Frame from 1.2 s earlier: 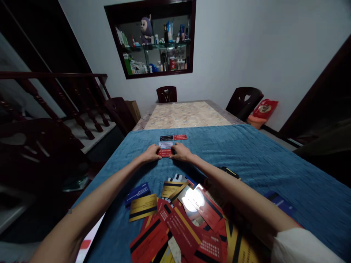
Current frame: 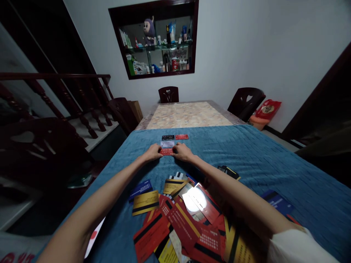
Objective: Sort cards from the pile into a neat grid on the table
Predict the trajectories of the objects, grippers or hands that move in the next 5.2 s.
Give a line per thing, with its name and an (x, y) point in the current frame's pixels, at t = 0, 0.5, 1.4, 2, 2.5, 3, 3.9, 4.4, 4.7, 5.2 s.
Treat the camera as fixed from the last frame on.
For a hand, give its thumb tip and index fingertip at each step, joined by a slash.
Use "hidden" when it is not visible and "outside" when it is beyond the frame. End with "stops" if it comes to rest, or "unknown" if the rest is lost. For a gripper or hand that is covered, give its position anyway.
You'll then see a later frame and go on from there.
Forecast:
gold card with black stripe: (145, 203) (145, 203) (145, 203) (145, 203) (145, 203) (148, 201) (146, 191) (149, 186) (148, 184) (153, 179)
left hand: (161, 156)/(162, 153) (160, 158)/(161, 154) (154, 187)/(158, 180) (147, 211)/(151, 199) (148, 210)/(151, 201) (143, 209)/(150, 205) (137, 194)/(147, 191) (138, 191)/(152, 182) (139, 188)/(153, 177) (147, 181)/(155, 172)
right hand: (171, 154)/(173, 152) (174, 156)/(173, 151) (158, 190)/(157, 179) (151, 211)/(155, 196) (151, 211)/(155, 197) (151, 206)/(157, 197) (156, 186)/(155, 186) (157, 183)/(154, 179) (156, 186)/(152, 173) (160, 180)/(157, 171)

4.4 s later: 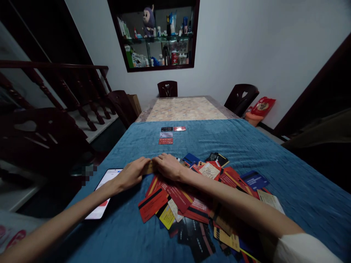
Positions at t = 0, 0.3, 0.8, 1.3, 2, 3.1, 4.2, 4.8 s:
gold card with black stripe: (150, 167) (150, 165) (154, 161) (162, 152) (177, 140) (180, 133) stops
left hand: (141, 172)/(152, 165) (141, 170)/(153, 161) (148, 164)/(155, 156) (154, 159)/(159, 147) (172, 146)/(175, 138) (176, 137)/(177, 132) (176, 137)/(177, 135) (176, 136)/(178, 135)
right hand: (157, 166)/(154, 163) (156, 168)/(153, 158) (160, 162)/(157, 156) (168, 157)/(165, 147) (183, 147)/(180, 138) (183, 137)/(184, 133) stops

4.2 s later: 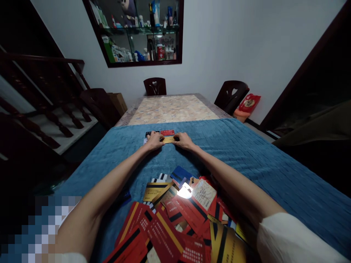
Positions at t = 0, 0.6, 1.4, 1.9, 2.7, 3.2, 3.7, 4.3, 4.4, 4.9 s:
blue card with white lettering: (122, 199) (122, 199) (121, 196) (121, 194) (139, 180) (138, 180) (138, 175) (136, 168) stops
left hand: (163, 144)/(165, 141) (162, 144)/(165, 143) (141, 175)/(146, 168) (114, 207)/(118, 195) (137, 189)/(140, 183) (131, 191)/(138, 185) (127, 184)/(137, 183) (124, 175)/(135, 171) (124, 173)/(135, 168) (127, 174)/(133, 164)
right hand: (172, 142)/(172, 139) (173, 143)/(173, 139) (146, 171)/(144, 165) (129, 200)/(127, 190) (142, 189)/(141, 180) (143, 185)/(145, 179) (142, 177)/(145, 177) (146, 168)/(142, 168) (145, 166)/(142, 167) (148, 168)/(141, 158)

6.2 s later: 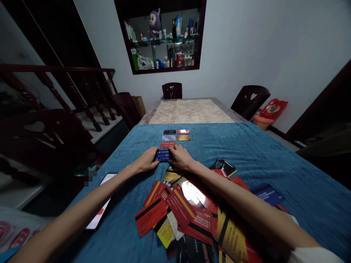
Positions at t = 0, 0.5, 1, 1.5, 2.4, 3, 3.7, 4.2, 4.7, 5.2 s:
glossy red card with stripe: (200, 192) (200, 192) (200, 192) (200, 192) (200, 192) (200, 192) (200, 192) (197, 186) (196, 185) (196, 178)
left hand: (158, 161)/(161, 153) (160, 159)/(163, 152) (160, 158)/(161, 152) (160, 158)/(162, 152) (160, 158)/(161, 155) (165, 158)/(169, 155) (193, 197)/(206, 189) (192, 194)/(196, 186) (191, 190)/(192, 187) unknown
right hand: (169, 160)/(169, 151) (170, 159)/(172, 151) (170, 158)/(172, 151) (170, 158)/(172, 152) (172, 157)/(173, 152) (178, 160)/(176, 155) (205, 193)/(207, 185) (202, 204)/(196, 182) (205, 200)/(197, 181) (209, 187)/(204, 185)

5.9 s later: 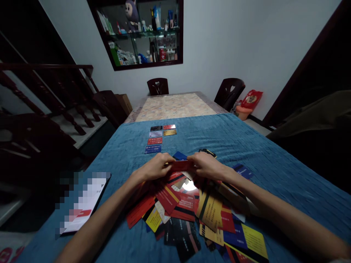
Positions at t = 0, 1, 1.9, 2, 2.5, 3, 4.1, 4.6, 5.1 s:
glossy red card with stripe: (182, 166) (181, 156) (179, 147) (180, 147) (179, 148) (179, 148) (170, 126) stops
left hand: (170, 166)/(176, 168) (174, 160)/(178, 159) (172, 147)/(174, 144) (171, 148)/(173, 146) (171, 150)/(174, 144) (171, 150)/(174, 145) (165, 134)/(167, 128) (164, 129)/(165, 126) (163, 130)/(165, 129)
right hand: (195, 168)/(191, 169) (189, 155)/(185, 155) (187, 148)/(184, 148) (188, 147)/(184, 146) (189, 147)/(185, 146) (187, 153)/(183, 145) (178, 133)/(176, 128) (175, 127)/(173, 126) (174, 128)/(174, 128)

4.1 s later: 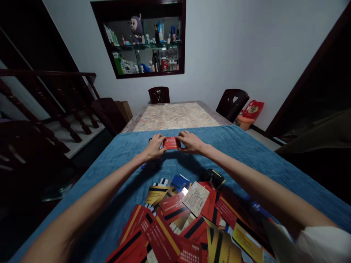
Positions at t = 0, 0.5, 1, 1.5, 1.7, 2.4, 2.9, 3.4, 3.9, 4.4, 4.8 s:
glossy red card with stripe: (171, 143) (170, 136) (170, 138) (170, 138) (170, 138) (173, 140) stops
white paper ticket: (196, 199) (196, 199) (196, 199) (196, 199) (196, 199) (196, 199) (196, 199) (196, 199) (196, 199) (199, 199) (195, 189)
left hand: (165, 149)/(168, 142) (164, 141)/(165, 138) (163, 142)/(165, 141) (162, 143)/(165, 142) (162, 143)/(165, 142) (169, 146)/(173, 143) (181, 170)/(184, 166) (196, 201)/(198, 196) (206, 220)/(197, 205) (200, 211)/(194, 208) (191, 194)/(191, 201)
right hand: (179, 148)/(177, 142) (176, 140)/(174, 138) (176, 140)/(174, 140) (175, 140)/(174, 140) (175, 140)/(173, 140) (179, 142)/(175, 140) (193, 171)/(187, 169) (209, 199)/(192, 186) (210, 199)/(194, 191) (207, 201)/(201, 197) (205, 188)/(199, 191)

